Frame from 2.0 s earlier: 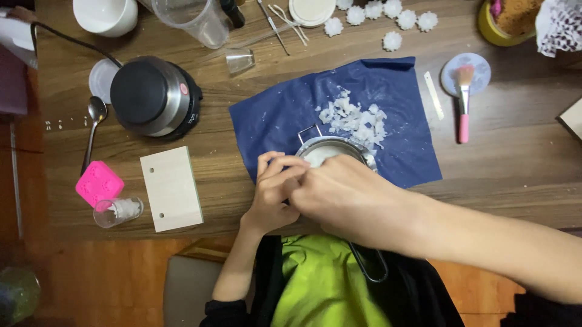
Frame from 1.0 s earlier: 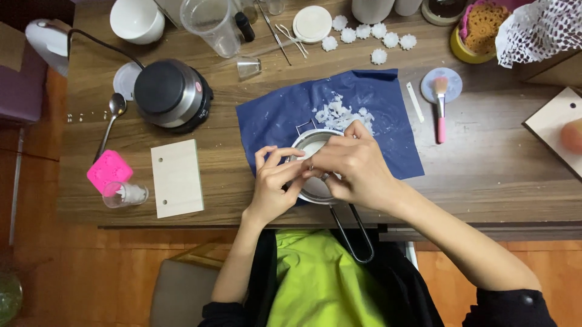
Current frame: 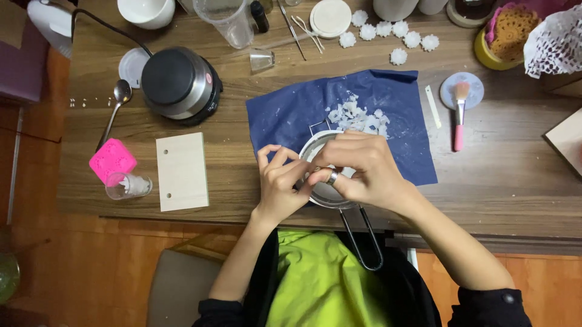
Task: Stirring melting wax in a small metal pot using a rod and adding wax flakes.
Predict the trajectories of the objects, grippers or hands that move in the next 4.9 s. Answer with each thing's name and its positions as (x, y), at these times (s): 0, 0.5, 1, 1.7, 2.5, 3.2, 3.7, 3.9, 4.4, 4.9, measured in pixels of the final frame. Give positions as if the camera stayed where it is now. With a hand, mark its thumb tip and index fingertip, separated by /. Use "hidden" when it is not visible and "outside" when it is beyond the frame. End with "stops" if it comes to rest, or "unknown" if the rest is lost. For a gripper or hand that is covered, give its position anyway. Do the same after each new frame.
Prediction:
small metal pot with long black handle: (334, 169) (337, 167) (338, 166) (340, 168) (337, 159) (328, 160) (328, 161) (326, 156) (328, 155) (329, 137)
left hand: (319, 170)/(310, 177) (311, 168)/(304, 184) (316, 172)/(310, 180) (310, 168)/(307, 184) (312, 164)/(316, 174) (332, 192)/(310, 134) (305, 174)/(304, 157) (301, 170)/(299, 145) (316, 167)/(315, 162) (311, 159)/(309, 168)
right hand: (304, 175)/(314, 178) (305, 156)/(303, 186) (310, 173)/(332, 196) (309, 174)/(339, 184) (325, 166)/(311, 163) (309, 156)/(320, 168) (311, 161)/(326, 173) (313, 170)/(332, 181) (306, 143)/(339, 155) (309, 154)/(335, 177)

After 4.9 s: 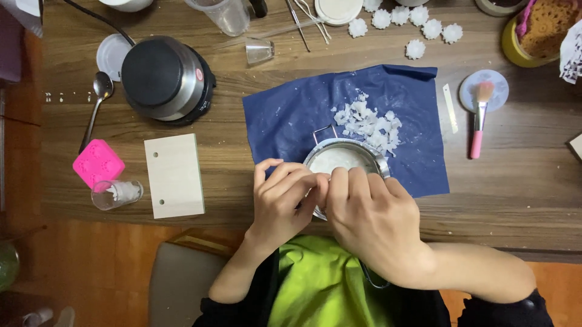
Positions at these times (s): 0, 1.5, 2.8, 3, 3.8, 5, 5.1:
small metal pot with long black handle: (344, 168) (338, 177) (358, 189) (359, 194) (349, 182) (343, 182) (342, 182)
left hand: (319, 181)/(317, 190) (324, 188)/(325, 195) (318, 209)/(313, 216) (313, 200)/(315, 209) (315, 190)/(318, 200) (314, 187)/(307, 212) (317, 187)/(307, 211)
right hand: (318, 180)/(347, 205) (356, 192)/(337, 212) (329, 216)/(330, 216) (331, 216)/(332, 219) (343, 203)/(337, 201) (351, 210)/(340, 208) (360, 211)/(340, 206)

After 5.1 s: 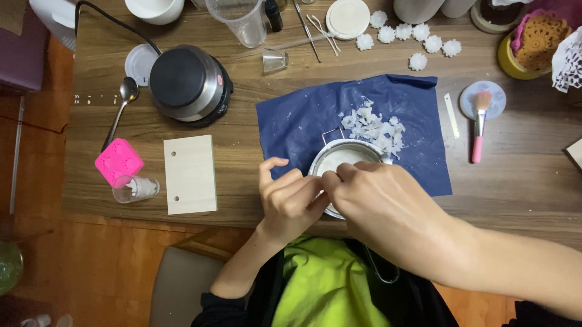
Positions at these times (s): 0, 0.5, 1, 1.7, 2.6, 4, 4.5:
left hand: (325, 177)/(314, 199) (327, 181)/(323, 199) (328, 182)/(330, 181) (329, 181)/(327, 190) (323, 180)/(320, 196) (317, 182)/(314, 197) (325, 181)/(327, 185)
right hand: (363, 201)/(345, 196) (366, 192)/(357, 200) (347, 189)/(342, 200) (354, 201)/(352, 196) (339, 183)/(344, 205) (351, 180)/(351, 193) (338, 177)/(345, 185)

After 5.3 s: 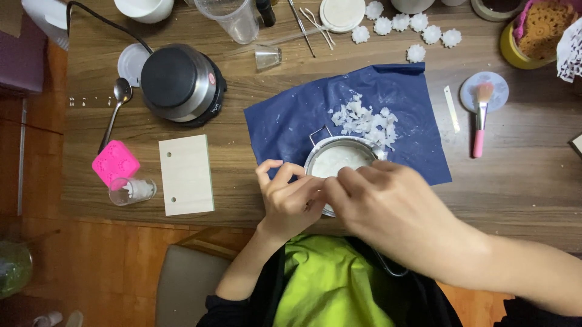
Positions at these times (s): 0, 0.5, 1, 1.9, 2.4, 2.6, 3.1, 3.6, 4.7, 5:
small metal pot with long black handle: (342, 166) (345, 162) (345, 161) (343, 163) (344, 164) (347, 164) (345, 164) (347, 167) (346, 178) (346, 178)
left hand: (318, 181)/(320, 194) (328, 190)/(322, 183) (332, 183)/(309, 194) (313, 175)/(312, 191) (323, 175)/(318, 186) (325, 188)/(339, 170) (327, 177)/(316, 188) (323, 183)/(327, 191) (350, 188)/(351, 174) (343, 172)/(345, 173)
right hand: (351, 191)/(349, 204) (348, 195)/(337, 197) (360, 196)/(334, 197) (341, 181)/(341, 189) (363, 180)/(351, 194) (349, 190)/(330, 183) (340, 189)/(344, 196) (326, 197)/(315, 199) (456, 170)/(452, 171) (455, 186)/(451, 186)

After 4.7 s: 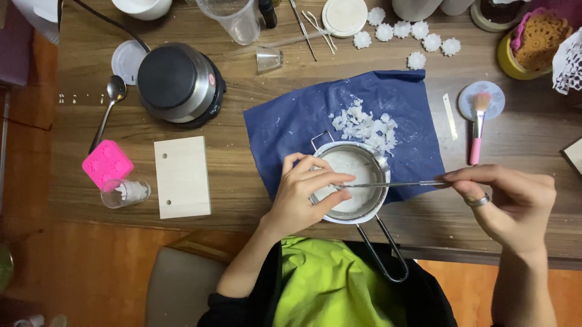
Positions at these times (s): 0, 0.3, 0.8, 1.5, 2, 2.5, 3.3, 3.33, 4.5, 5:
thin metal rod: (393, 184) (394, 184) (422, 190) (370, 205) hidden hidden (323, 174) (324, 175) hidden hidden
left hand: (352, 195)/(353, 182) (344, 179)/(345, 179) (344, 177)/(345, 183) (326, 178)/(337, 172) (312, 195)/(328, 173) (320, 184)/(317, 204) (329, 192)/(316, 202) (329, 192)/(315, 204) (337, 191)/(336, 199) (335, 194)/(305, 146)
right hand: (456, 180)/(453, 180) (456, 195)/(451, 195) (502, 206)/(494, 203) (400, 204)/(391, 213) (360, 203)/(332, 190) (324, 189)/(336, 202) (361, 192)/(329, 205) (361, 191)/(328, 207) (340, 214)/(333, 212) (334, 200)/(323, 203)

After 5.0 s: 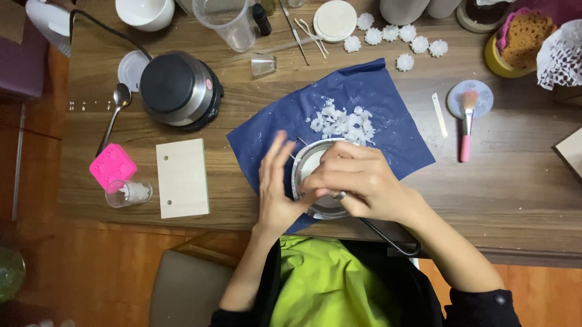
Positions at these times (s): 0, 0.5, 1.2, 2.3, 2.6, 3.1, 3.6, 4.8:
thin metal rod: hidden hidden hidden (363, 182) (347, 188) (362, 189) (368, 189) (340, 185)
small metal pot with long black handle: (327, 178) (335, 181) stops
dark blue cloth: (329, 139) (347, 144) stops
left hand: (323, 187)/(292, 141) (318, 179)/(307, 117) (310, 178)/(306, 190) (302, 177)/(307, 147) (308, 181)/(296, 145) (333, 184)/(329, 188) (334, 184)/(333, 188) (307, 169)/(325, 157)
right hand: (315, 189)/(307, 193) (314, 191)/(304, 194) (307, 182)/(299, 194) (402, 179)/(411, 182) (384, 187)/(385, 200) (394, 183)/(407, 195) (404, 187)/(411, 189) (373, 187)/(376, 198)

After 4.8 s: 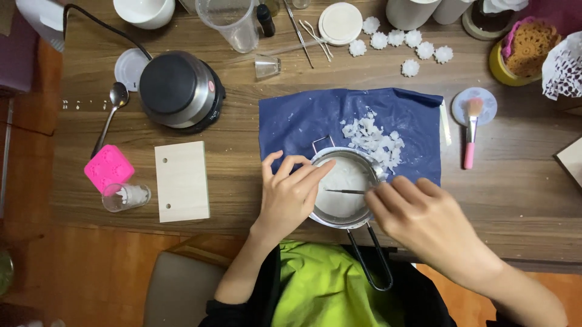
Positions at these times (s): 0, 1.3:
thin metal rod: (348, 192) (375, 176)
left hand: (315, 175)/(333, 163) (344, 182)/(336, 188)
right hand: (382, 195)/(385, 206) (405, 170)/(418, 169)

